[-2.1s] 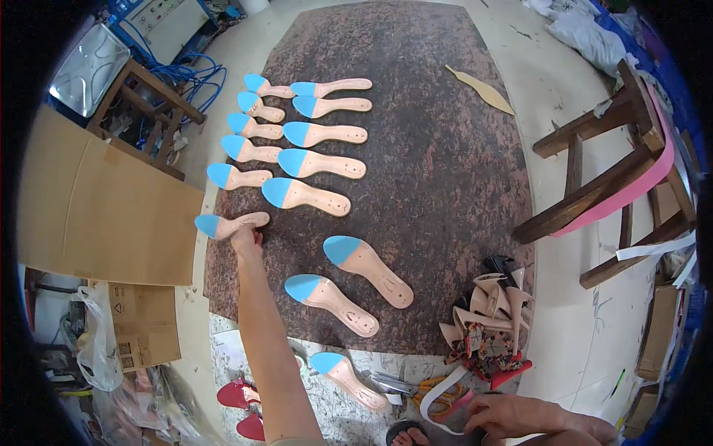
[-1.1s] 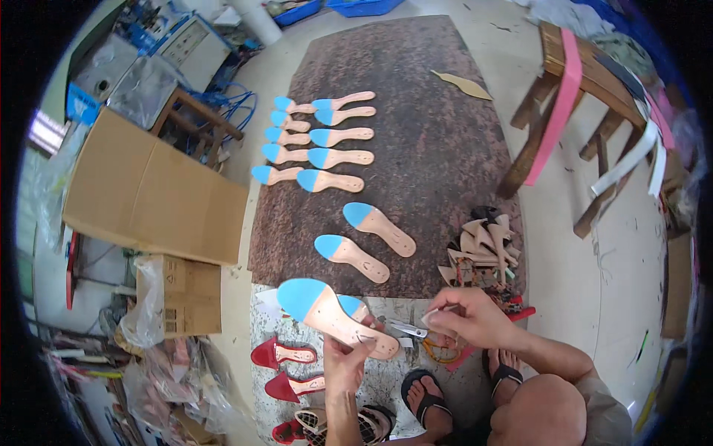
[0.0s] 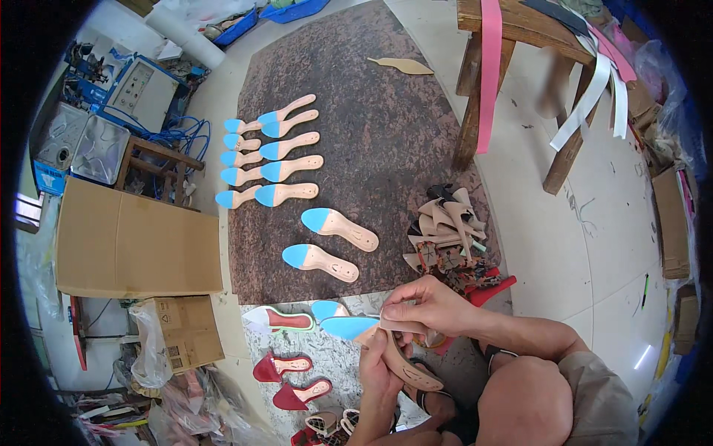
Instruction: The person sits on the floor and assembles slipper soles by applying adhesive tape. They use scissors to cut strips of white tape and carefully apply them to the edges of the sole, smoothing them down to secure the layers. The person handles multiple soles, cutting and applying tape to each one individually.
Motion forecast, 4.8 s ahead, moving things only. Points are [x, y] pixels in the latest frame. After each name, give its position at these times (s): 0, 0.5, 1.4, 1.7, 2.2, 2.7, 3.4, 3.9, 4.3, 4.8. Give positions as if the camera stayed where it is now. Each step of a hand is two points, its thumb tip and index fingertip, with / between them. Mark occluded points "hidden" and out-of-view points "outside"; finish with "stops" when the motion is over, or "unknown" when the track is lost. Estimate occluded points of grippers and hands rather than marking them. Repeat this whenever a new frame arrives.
beige sole with blue toe: [384, 345] [384, 346] [370, 351] [377, 349] [380, 339] [376, 343] [378, 339] [378, 321] [328, 326] [307, 330]
white adhesive tape strip: [403, 327] [396, 328] [380, 329] [379, 323] hidden hidden [386, 319] [381, 328] [377, 336] [372, 340]
left hand: [374, 330]/[391, 321] [383, 334]/[390, 321] [359, 337]/[359, 327] [367, 337]/[372, 328] [366, 328]/[370, 316] [368, 330]/[367, 320] [378, 325]/[359, 306] [303, 345]/[331, 307] [327, 327]/[346, 323] [296, 326]/[314, 323]
right hand: [388, 311]/[383, 319] [388, 317]/[385, 319] [384, 333]/[388, 327] [385, 332]/[394, 326] [379, 321]/[383, 318] [387, 334]/[391, 331] [389, 336]/[394, 330] [387, 324]/[395, 326] [407, 349]/[398, 334] [412, 359]/[387, 344]

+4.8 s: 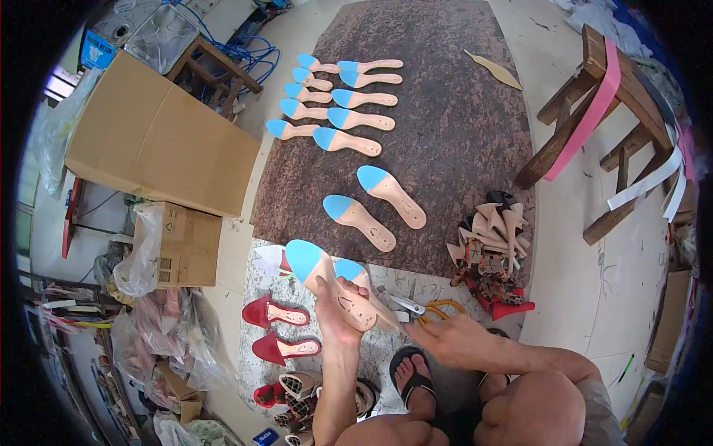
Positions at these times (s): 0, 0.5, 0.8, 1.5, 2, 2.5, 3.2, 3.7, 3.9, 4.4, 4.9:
beige sole with blue toe: [330, 285] [354, 284] [394, 282] [389, 290] [479, 309] [464, 321] [421, 346] [422, 346] [423, 347] [415, 337] [410, 333]
white adhesive tape strip: [397, 317] [406, 306] [419, 305] hidden hidden hidden [423, 298] [435, 324] [435, 325] [430, 322] [431, 327]
left hand: [319, 277]/[341, 280] [345, 280]/[373, 285] [391, 278]/[418, 287] [407, 296]/[417, 290] [430, 322]/[409, 294] [436, 350]/[433, 338] [420, 328]/[442, 335] [416, 324]/[429, 322] [416, 324]/[427, 320] [399, 311]/[420, 299] [423, 326]/[421, 302]
right hand: [429, 348]/[412, 325] [420, 318]/[424, 308] [426, 304]/[433, 302] [434, 288]/[433, 257] [459, 327]/[452, 314] [489, 301]/[508, 294] [460, 290]/[456, 294] [445, 327]/[446, 329] [444, 329]/[451, 331] [438, 333]/[443, 327] [435, 335]/[438, 326]

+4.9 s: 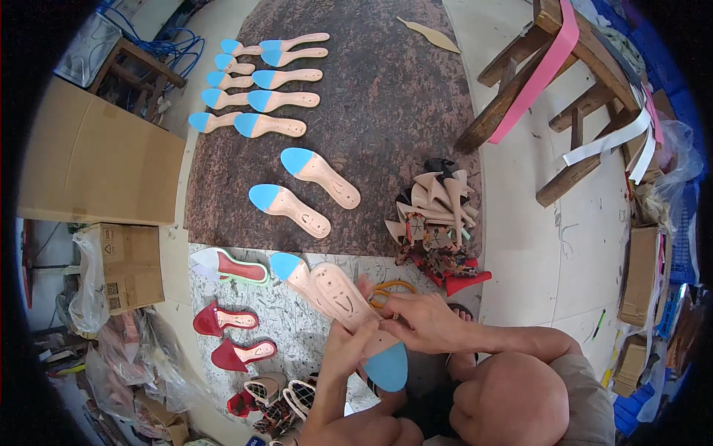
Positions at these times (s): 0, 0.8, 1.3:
beige sole with blue toe: [359, 326] [321, 330] [309, 331]
white adhesive tape strip: [380, 318] [383, 330] [394, 351]
left hand: [371, 317]/[366, 290] [321, 311]/[332, 306] [312, 314]/[319, 307]
right hand: [386, 325]/[388, 315] [403, 335]/[411, 333] [414, 360]/[418, 355]

